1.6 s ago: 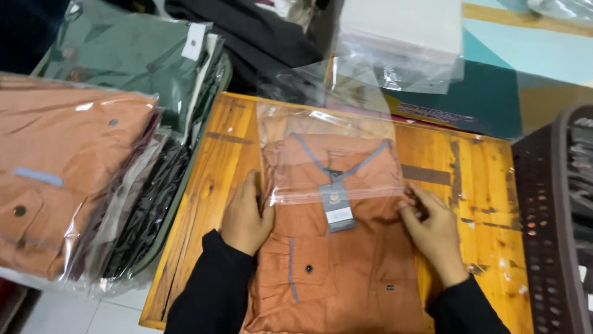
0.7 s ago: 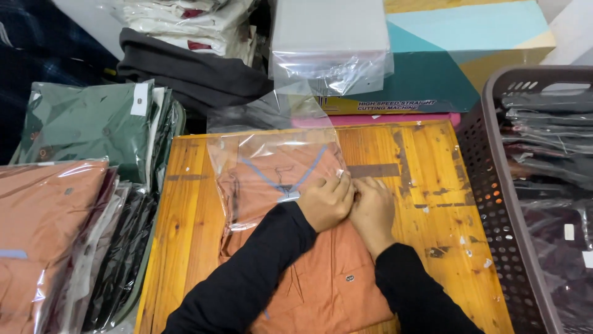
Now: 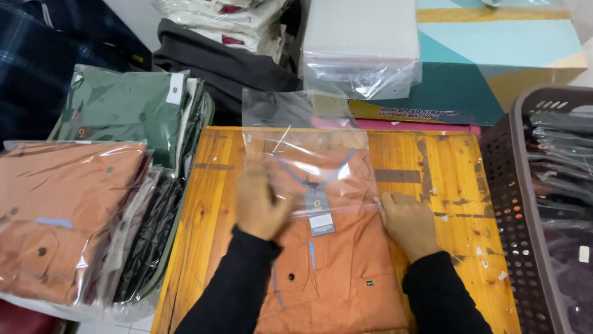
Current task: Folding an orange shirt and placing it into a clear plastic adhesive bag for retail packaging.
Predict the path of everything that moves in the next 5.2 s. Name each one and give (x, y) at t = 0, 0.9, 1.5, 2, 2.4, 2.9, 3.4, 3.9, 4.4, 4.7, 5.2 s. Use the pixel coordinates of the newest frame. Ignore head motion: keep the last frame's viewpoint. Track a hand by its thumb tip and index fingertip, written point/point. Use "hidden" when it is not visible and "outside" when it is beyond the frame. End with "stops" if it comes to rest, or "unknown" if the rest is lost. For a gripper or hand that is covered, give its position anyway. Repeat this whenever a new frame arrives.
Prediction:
folded orange shirt with blue trim: (326, 239) (324, 259) (320, 263) (317, 263) (315, 258) (318, 259) (315, 247) (311, 241) (308, 225) (307, 225) (314, 251)
clear plastic adhesive bag: (308, 153) (320, 177) (322, 189) (321, 192) (316, 190) (315, 190) (307, 184) (305, 186) (297, 175) (298, 176) (301, 197)
left hand: (289, 193)/(270, 172) (262, 229)/(255, 206) (257, 282)/(254, 260) (266, 270)/(248, 249) (251, 257)/(243, 234) (247, 255)/(242, 238) (249, 256)/(241, 237) (253, 258)/(236, 232) (249, 250)/(233, 227) (248, 248)/(249, 253) (251, 239)/(259, 237)
right hand: (383, 206)/(391, 209) (398, 243)/(404, 255) (368, 279)/(379, 261) (262, 279)/(252, 260) (270, 313)/(260, 300) (264, 261)/(259, 224) (257, 232)/(251, 210) (293, 276)/(290, 240) (294, 263)/(290, 225) (276, 324)/(267, 284) outside/(282, 327)

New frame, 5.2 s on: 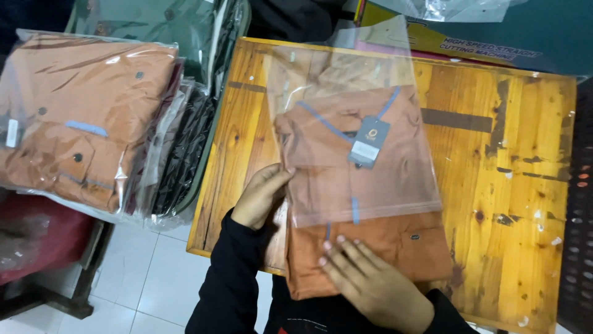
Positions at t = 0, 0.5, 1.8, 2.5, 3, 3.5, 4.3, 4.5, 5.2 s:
folded orange shirt with blue trim: (361, 190) (357, 192) (365, 165) (365, 199) (370, 204) (382, 197) (392, 181) (390, 183) (386, 181)
clear plastic adhesive bag: (350, 130) (343, 132) (363, 114) (367, 142) (373, 160) (379, 151) (378, 140) (376, 140) (370, 139)
left hand: (291, 170)/(299, 169) (291, 181)/(284, 158) (297, 198)/(286, 161) (286, 208)/(293, 205) (294, 225)/(298, 209) (309, 233)/(309, 207) (343, 254)/(342, 229) (350, 243)/(351, 233) (344, 241)/(355, 232)
right hand: (345, 282)/(322, 259) (430, 165)/(431, 154) (435, 206)/(443, 179) (445, 223)/(440, 229) (458, 244)/(452, 259) (457, 246)/(458, 233) (417, 259)/(426, 258) (368, 273)/(366, 257) (352, 278)/(349, 263)

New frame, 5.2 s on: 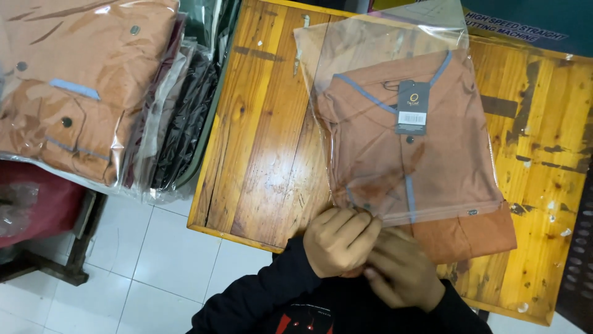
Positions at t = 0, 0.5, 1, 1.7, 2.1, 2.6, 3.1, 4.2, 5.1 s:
folded orange shirt with blue trim: (412, 165) (413, 164) (413, 160) (409, 166) (410, 170) (398, 188) (393, 199) (424, 167) (436, 178)
clear plastic adhesive bag: (398, 119) (400, 119) (405, 114) (398, 120) (397, 123) (407, 146) (401, 166) (413, 138) (428, 155)
left hand: (367, 228)/(377, 219) (343, 176)/(327, 177) (317, 110)/(308, 114) (341, 152)/(307, 110) (335, 195)/(333, 183) (320, 204)/(329, 183) (317, 259)/(317, 202) (382, 291)/(395, 249) (437, 256)/(438, 225)
right hand: (366, 264)/(362, 248) (340, 221)/(341, 164) (340, 229)/(322, 175) (441, 237)/(441, 226) (499, 181)/(490, 175) (470, 244)/(464, 246) (468, 276)/(462, 273) (392, 262)/(416, 247) (450, 264)/(446, 260)

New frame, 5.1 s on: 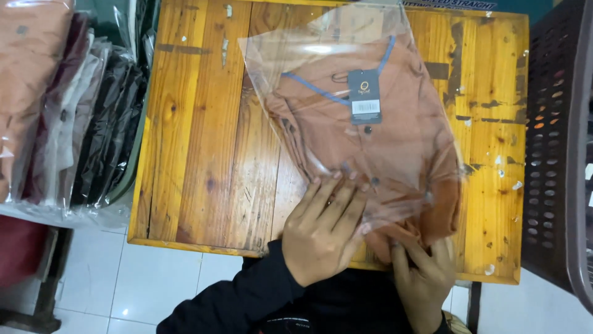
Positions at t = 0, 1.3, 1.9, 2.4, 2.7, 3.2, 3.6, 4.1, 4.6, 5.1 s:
folded orange shirt with blue trim: (366, 144) (335, 102) (324, 81) (337, 88) (337, 92) (331, 92) (326, 97) (336, 100) (334, 94) (310, 91)
clear plastic adhesive bag: (354, 121) (335, 106) (322, 91) (335, 95) (335, 95) (332, 98) (326, 102) (337, 103) (335, 98) (310, 94)
left hand: (368, 222)/(367, 189) (351, 203)/(366, 175) (354, 196)/(360, 168) (343, 207)/(342, 183) (323, 196)/(334, 178) (307, 216)/(303, 182) (278, 207)/(267, 165) (245, 60)/(237, 74) (299, 206)/(308, 200) (299, 207)/(304, 194)
right hand: (401, 234)/(397, 231) (360, 208)/(367, 179) (360, 158)/(376, 136) (399, 190)/(404, 173) (383, 179)/(397, 153) (314, 228)/(312, 208) (318, 258)/(309, 217) (312, 275)/(297, 237) (332, 252)/(333, 212) (312, 198)/(288, 161)

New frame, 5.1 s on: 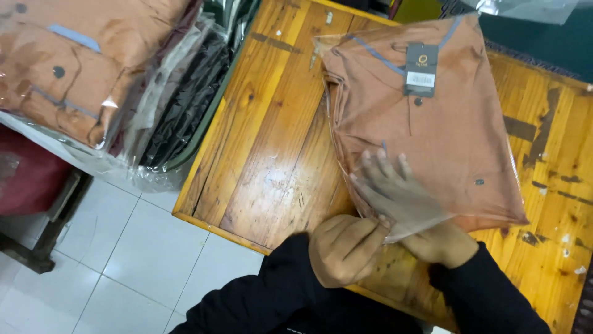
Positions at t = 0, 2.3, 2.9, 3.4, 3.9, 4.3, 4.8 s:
folded orange shirt with blue trim: (419, 125) (410, 131) (415, 134) (422, 132) (420, 138) (415, 135) (391, 117)
clear plastic adhesive bag: (417, 128) (409, 137) (414, 139) (421, 135) (420, 140) (414, 140) (391, 123)
left hand: (380, 237)/(387, 225) (330, 231)/(338, 223) (352, 261)/(358, 246) (390, 233)/(394, 222) (401, 228)/(402, 221) (411, 229)/(406, 232) (386, 212)/(386, 216)
right hand: (384, 229)/(363, 184) (517, 252)/(521, 231) (477, 227)/(488, 188) (384, 276)/(380, 251) (390, 252)/(386, 215) (348, 151)/(342, 115) (318, 111)/(316, 78)

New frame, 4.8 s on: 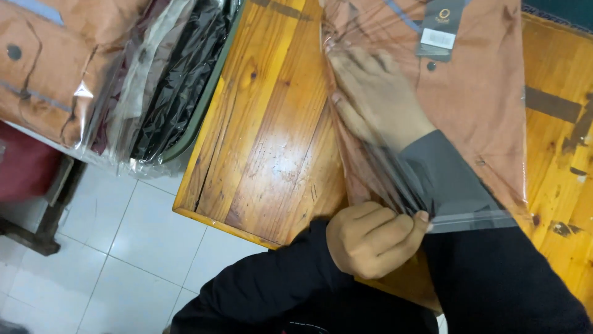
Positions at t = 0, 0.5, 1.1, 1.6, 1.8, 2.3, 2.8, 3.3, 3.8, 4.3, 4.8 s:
folded orange shirt with blue trim: (428, 102) (426, 96) (434, 132) (428, 129) (424, 128) (423, 126) (429, 130) (426, 126) (427, 120) (422, 118) (414, 116)
clear plastic adhesive bag: (428, 109) (426, 107) (437, 144) (432, 141) (428, 138) (427, 138) (431, 140) (425, 131) (427, 124) (420, 123) (413, 123)
left hand: (424, 218)/(423, 223) (419, 224)/(414, 229) (304, 76)/(304, 64) (315, 82)/(309, 74) (310, 77)/(306, 74) (303, 79)/(290, 46) (321, 90)/(309, 33) (416, 286)/(457, 245) (421, 249)/(422, 236) (389, 244)/(391, 229) (355, 237)/(373, 223)
right hand: (334, 92)/(331, 52) (331, 73)/(325, 30) (352, 163)/(332, 118) (342, 158)/(321, 113) (378, 197)/(360, 154) (386, 221)/(366, 195) (427, 241)/(413, 202) (568, 193)/(587, 151) (485, 250)/(497, 191) (496, 207)/(496, 204) (504, 209)/(513, 193)

